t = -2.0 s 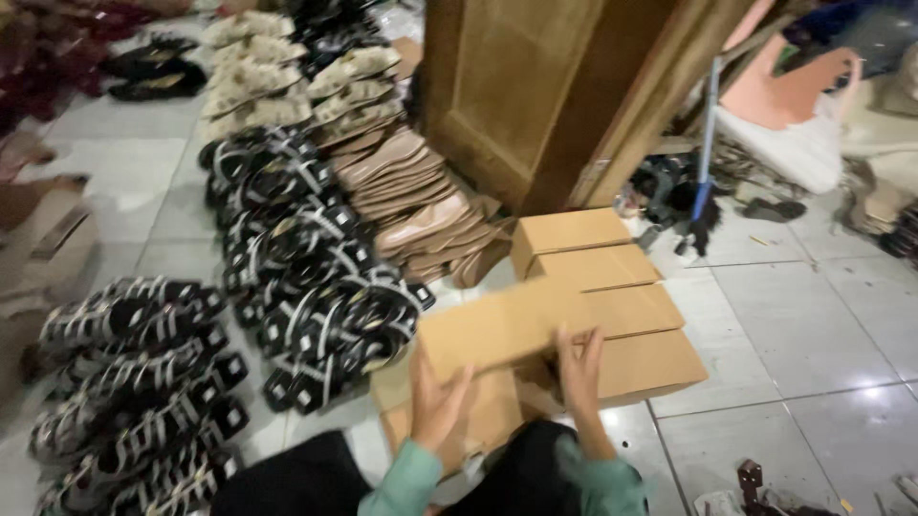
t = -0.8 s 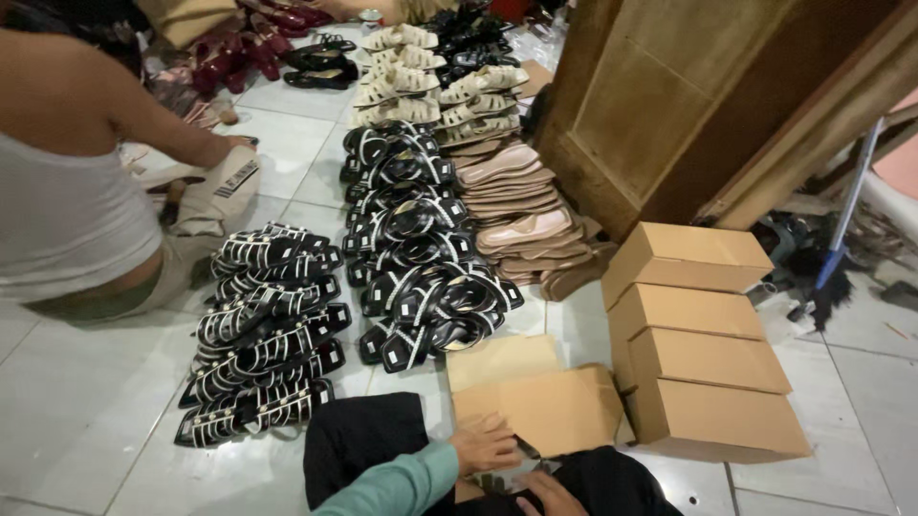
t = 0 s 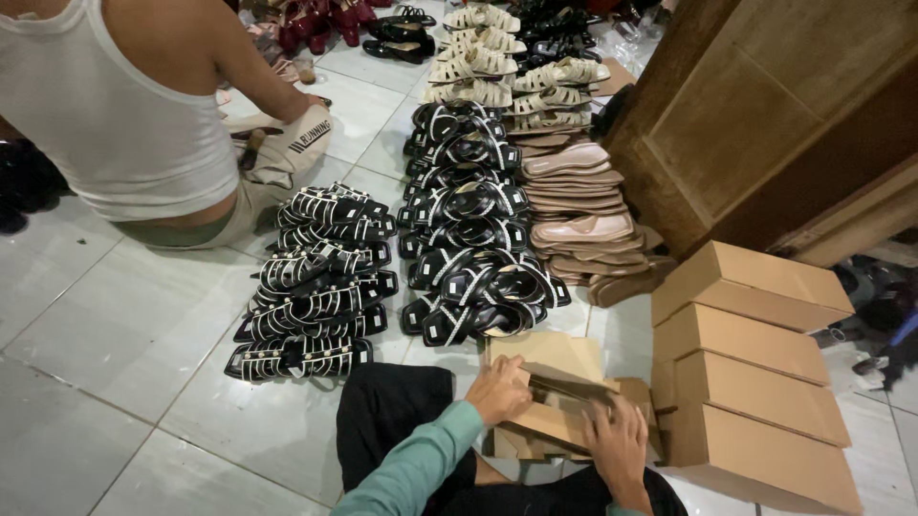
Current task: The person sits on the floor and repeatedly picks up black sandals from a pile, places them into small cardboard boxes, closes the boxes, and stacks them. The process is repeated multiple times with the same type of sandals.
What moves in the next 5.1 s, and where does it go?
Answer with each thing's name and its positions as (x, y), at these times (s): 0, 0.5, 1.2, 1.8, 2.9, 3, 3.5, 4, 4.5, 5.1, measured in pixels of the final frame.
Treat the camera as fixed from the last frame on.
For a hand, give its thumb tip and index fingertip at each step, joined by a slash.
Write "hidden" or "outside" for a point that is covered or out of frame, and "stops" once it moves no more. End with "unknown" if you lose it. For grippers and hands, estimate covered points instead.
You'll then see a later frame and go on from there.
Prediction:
brown folding cardboard shoe box: (564, 409) (565, 404) (570, 406) (558, 391) hidden hidden (513, 368) (532, 408) (539, 367) (539, 367)
black sandal with white straps: (298, 363) (298, 363) (298, 363) (298, 363) hidden hidden (310, 353) (291, 430) (550, 389) (552, 364)
black sandal with white straps: (298, 354) (298, 354) (298, 354) (298, 354) hidden hidden (315, 350) (304, 423) (579, 409) (629, 447)
left hand: (527, 405)/(531, 398) (521, 397)/(531, 390) (541, 395)/(529, 377) (462, 329)/(468, 323) (370, 191)/(390, 178) (386, 216)/(397, 207) (317, 381)/(291, 345) (294, 475)/(254, 443) (521, 412)/(519, 362) (504, 380)/(506, 365)
right hand: (595, 421)/(597, 405) (594, 438)/(596, 422) (596, 418)/(623, 395) (585, 419)/(593, 392) (443, 155)/(407, 151) (440, 165)/(412, 165) (469, 261)/(457, 257) (505, 449)/(503, 430) (634, 418)/(624, 407) (689, 468)/(680, 450)

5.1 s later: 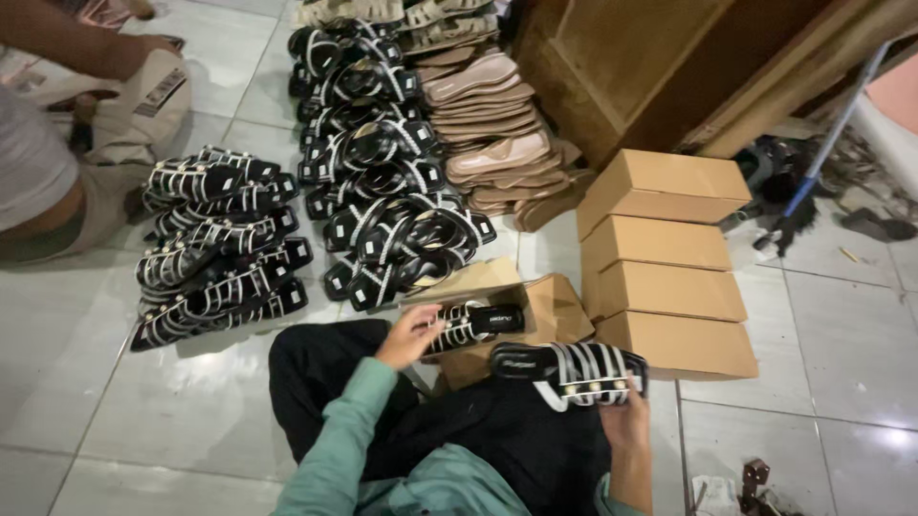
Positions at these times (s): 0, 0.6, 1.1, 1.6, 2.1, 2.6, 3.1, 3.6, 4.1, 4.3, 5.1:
brown folding cardboard shoe box: (470, 318) (467, 307) (472, 309) (486, 311) (489, 315) (491, 317) (484, 306) (484, 311) (489, 316) (488, 320) (529, 307)
black sandal with white straps: (470, 322) (478, 295) (478, 295) (478, 295) (478, 295) (478, 295) hidden hidden hidden hidden hidden
black sandal with white straps: (568, 371) (465, 304) (478, 314) (491, 313) (499, 304) (503, 297) (477, 288) (477, 288) hidden hidden hidden
left hand: (443, 326)/(445, 309) (425, 331)/(423, 305) (433, 344)/(433, 322) (424, 322)/(428, 293) (429, 328)/(435, 297) (446, 333)/(438, 291) (445, 329)/(435, 286) (445, 328)/(425, 287) (461, 339)/(471, 329) (450, 344)/(467, 332) (462, 370)/(470, 361)
right hand: (627, 373)/(618, 357) (528, 314)/(503, 301) (517, 318)/(511, 301) (546, 340)/(541, 318) (541, 350)/(539, 317) (527, 345)/(534, 311) (495, 288)/(516, 259) (483, 327)/(466, 294) (508, 353)/(484, 321) (514, 357)/(490, 326) (537, 305)/(537, 268)

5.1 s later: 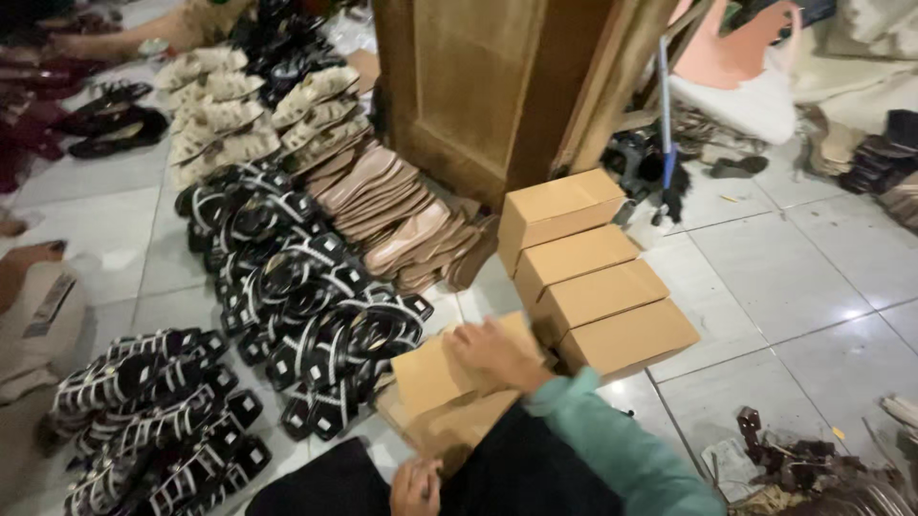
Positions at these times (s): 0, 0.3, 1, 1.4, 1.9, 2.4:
brown folding cardboard shoe box: (462, 365) (561, 239) stops
brown folding cardboard box blank: (462, 423) (473, 391) (468, 373) (436, 407) (443, 398) (444, 396)
left hand: (432, 459)/(435, 446) (453, 458)/(462, 437) (440, 446)/(437, 423) (420, 435)/(374, 409) (423, 413)/(426, 402) (417, 415)/(422, 403)
right hand: (465, 363)/(447, 331) (567, 260)/(544, 217) (496, 439)/(493, 425) (472, 411)/(482, 393) (472, 378)/(477, 363) (484, 396)/(475, 380)

